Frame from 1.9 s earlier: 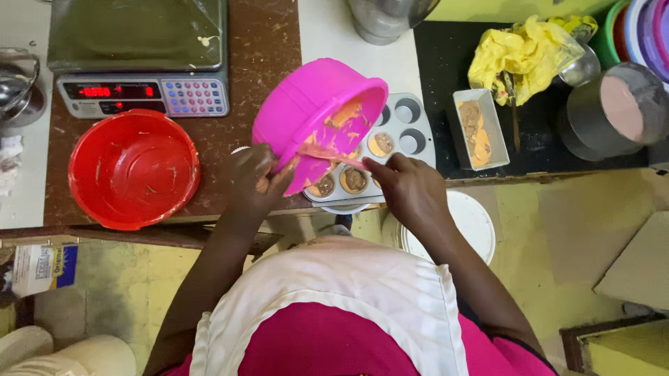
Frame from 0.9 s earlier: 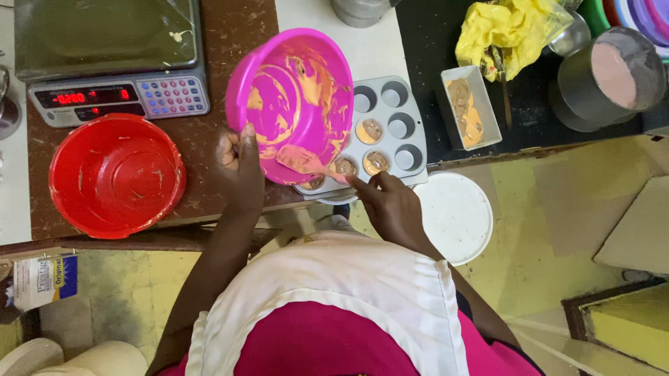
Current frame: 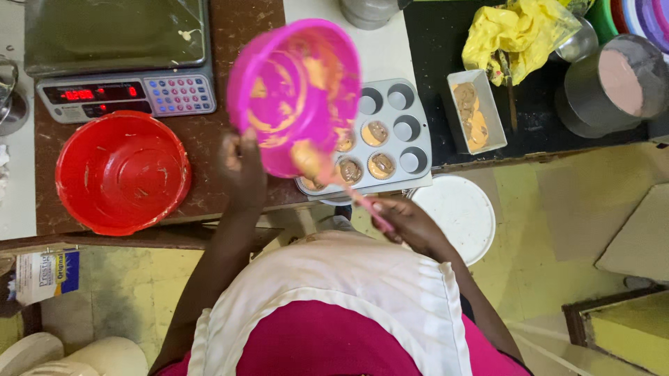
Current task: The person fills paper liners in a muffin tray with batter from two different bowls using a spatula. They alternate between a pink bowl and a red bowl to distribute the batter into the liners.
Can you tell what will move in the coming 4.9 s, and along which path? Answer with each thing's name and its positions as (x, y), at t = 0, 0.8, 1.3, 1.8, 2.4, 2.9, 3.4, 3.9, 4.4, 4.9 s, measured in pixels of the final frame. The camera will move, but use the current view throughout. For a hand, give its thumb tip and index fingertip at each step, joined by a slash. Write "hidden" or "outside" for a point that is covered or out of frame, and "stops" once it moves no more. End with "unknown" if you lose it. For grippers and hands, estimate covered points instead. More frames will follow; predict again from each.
pink plastic bowl: (295, 97) (223, 98) (232, 96) (241, 101) (308, 122) (320, 121) (300, 101) (277, 97) (225, 96) (198, 112)
pink spatula: (337, 180) (391, 143) (389, 142) (390, 139) (344, 151) (333, 169) (345, 173) (348, 191) (402, 181) (404, 177)
left hand: (243, 137)/(248, 152) (172, 143)/(183, 162) (178, 141)/(190, 161) (191, 140)/(199, 162) (276, 147)/(268, 169) (287, 148)/(273, 167) (263, 130)/(257, 151) (248, 137)/(249, 158) (179, 140)/(189, 159) (154, 165)/(162, 189)
right hand: (375, 206)/(360, 203) (415, 178)/(414, 167) (412, 178)/(411, 167) (413, 176)/(413, 166) (383, 178)/(377, 166) (370, 189)/(368, 190) (380, 207)/(372, 195) (387, 220)/(372, 218) (417, 214)/(421, 206) (424, 209)/(422, 207)

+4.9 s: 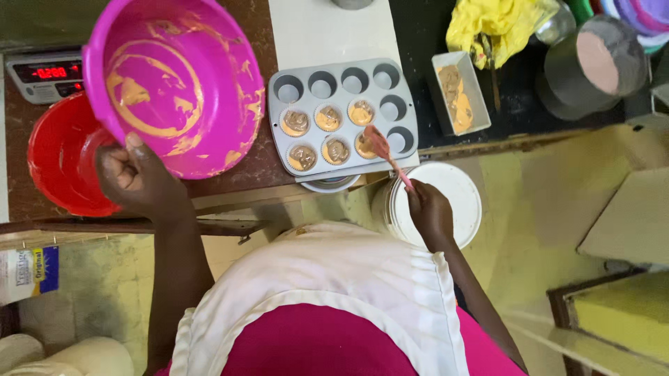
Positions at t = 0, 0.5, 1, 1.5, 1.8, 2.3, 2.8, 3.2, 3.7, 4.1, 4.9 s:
pink plastic bowl: (176, 86) (233, 104) (252, 130) (333, 127) (356, 107) (317, 69) (310, 79) (288, 58) (292, 54) (358, 51) (128, 157)
pink spatula: (389, 158) (388, 152) (394, 149) (389, 101) (375, 102) (354, 163) (351, 118) (369, 148) (408, 99) (370, 145) (374, 112)
left hand: (130, 139)/(140, 165) (194, 160)/(205, 188) (233, 187)/(244, 214) (321, 158)/(317, 185) (345, 131)/(329, 159) (298, 111)/(304, 136) (278, 108)/(289, 131) (255, 101)/(267, 116) (266, 108)/(273, 131) (343, 106)/(329, 127) (112, 231)/(138, 250)
right hand: (409, 189)/(407, 188) (420, 181)/(416, 175) (428, 170)/(422, 161) (436, 128)/(427, 113) (424, 113)/(406, 103) (389, 165)/(371, 176) (396, 142)/(383, 127) (422, 162)/(407, 156) (434, 136)/(426, 128) (411, 157)/(396, 156) (410, 145)/(394, 147)

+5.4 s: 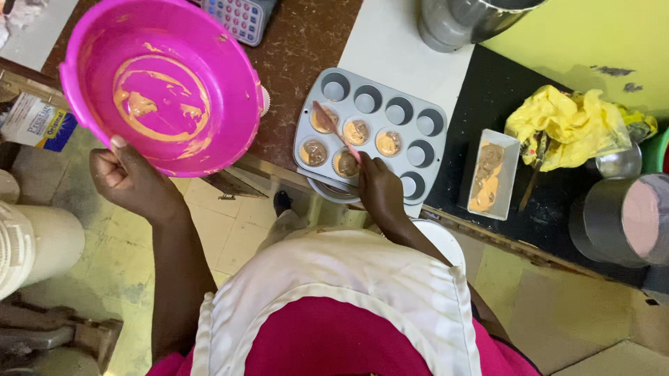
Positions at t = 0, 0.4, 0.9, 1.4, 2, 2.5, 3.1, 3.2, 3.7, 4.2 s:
pink plastic bowl: (164, 87) (173, 77) (193, 64) (264, 76) (315, 83) (328, 78) (306, 19) (316, 26) (340, 70) (334, 58)
pink spatula: (337, 131) (335, 128) (338, 130) (327, 123) (301, 102) (310, 111) (345, 94) (348, 88) (331, 107) (339, 95)
left hand: (112, 141)/(126, 175) (121, 129)/(133, 159) (140, 104)/(150, 132) (211, 96)/(212, 118) (230, 59)/(227, 85) (232, 59)/(235, 87) (221, 59)/(212, 94) (228, 70)/(214, 104) (273, 92)/(251, 114) (286, 108)/(269, 122)
right hand: (363, 172)/(359, 154) (360, 165)/(358, 150) (364, 163)/(362, 147) (353, 145)/(341, 135) (365, 133)/(342, 118) (372, 142)/(358, 131) (377, 145)/(364, 126) (380, 142)/(363, 125) (396, 144)/(371, 118) (399, 135)/(376, 116)

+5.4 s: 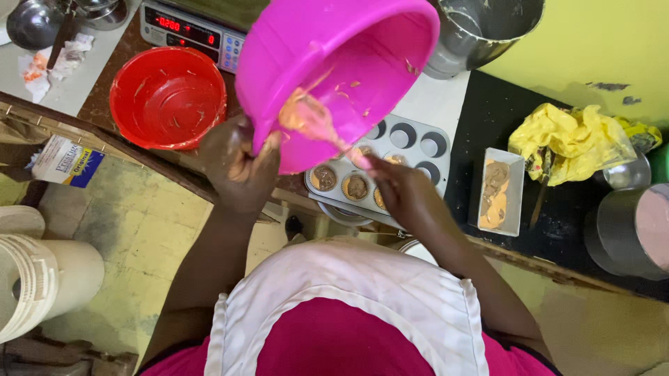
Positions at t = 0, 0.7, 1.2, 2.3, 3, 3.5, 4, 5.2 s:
pink plastic bowl: (334, 73) (197, 102) (193, 127) (208, 120) (296, 110) (318, 93) (304, 92) (335, 92)
pink spatula: (329, 134) (376, 171) (343, 189) (346, 187) (322, 181) (362, 163) (404, 146) (353, 195)
left hand: (279, 140)/(266, 158) (167, 148)/(177, 169) (155, 176)/(166, 202) (171, 164)/(178, 184) (263, 139)/(263, 161) (266, 131)/(268, 153) (240, 121)/(245, 139) (296, 114)/(299, 129)
right hand: (377, 180)/(365, 158) (396, 212)/(389, 205) (368, 218)/(359, 210) (367, 218)/(360, 208) (365, 214)/(357, 194) (392, 209)/(377, 195) (423, 191)/(421, 179) (389, 233)/(385, 225)

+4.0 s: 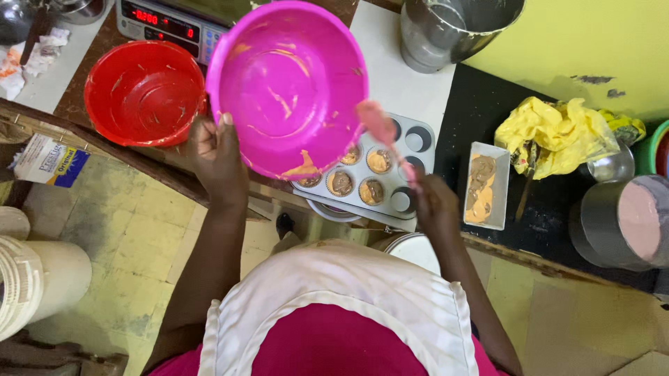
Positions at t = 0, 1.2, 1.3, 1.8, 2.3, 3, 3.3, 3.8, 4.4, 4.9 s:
pink plastic bowl: (287, 90) (318, 89) (324, 91) (291, 77) (227, 101) (266, 104) (301, 92) (343, 130) (316, 83) (302, 73)
pink spatula: (390, 144) (339, 193) (358, 187) (373, 189) (357, 195) (368, 176) (330, 185) (398, 146) (337, 189) (376, 170)
left hand: (221, 120)/(227, 138) (278, 113)/(282, 128) (289, 122)/(289, 139) (279, 111)/(271, 135) (202, 140)/(206, 167) (237, 137)/(237, 164) (270, 130)/(269, 153) (321, 155)/(299, 175) (281, 111)/(284, 130) (282, 118)/(276, 138)
right hand: (409, 189)/(407, 177) (375, 232)/(370, 224) (389, 226)/(384, 221) (398, 230)/(389, 215) (380, 228)/(376, 212) (391, 219)/(387, 201) (370, 225)/(364, 206) (425, 185)/(417, 166) (373, 227)/(365, 206) (400, 217)/(389, 203)

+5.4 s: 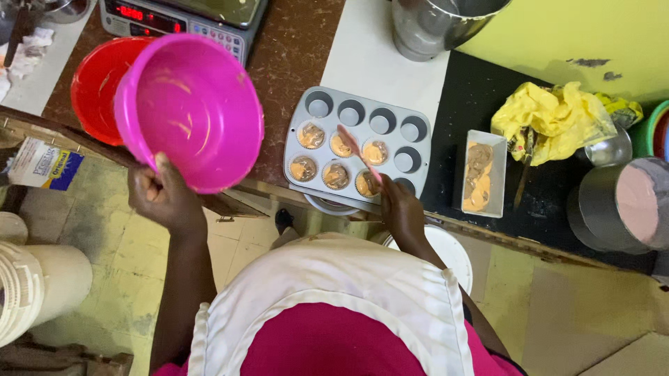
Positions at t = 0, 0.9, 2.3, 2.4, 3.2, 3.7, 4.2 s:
pink plastic bowl: (190, 113) (209, 127) outside outside outside outside outside
pink spatula: (360, 154) (367, 154) outside outside outside (457, 12) (457, 12)
red plastic bowl: (117, 90) (117, 90) (117, 90) (117, 90) (135, 104) (141, 100) (197, 104)
left hand: (157, 157)/(167, 184) (159, 163)/(169, 182) (238, 167)/(224, 155) (231, 167)/(217, 155) (120, 147)/(111, 146) (132, 142)/(113, 136) (161, 125)/(153, 129)
right hand: (382, 194)/(379, 177) (381, 188)/(379, 184) (486, 15)/(466, 24) outside outside (452, 80)/(456, 77) (464, 154)/(457, 148)

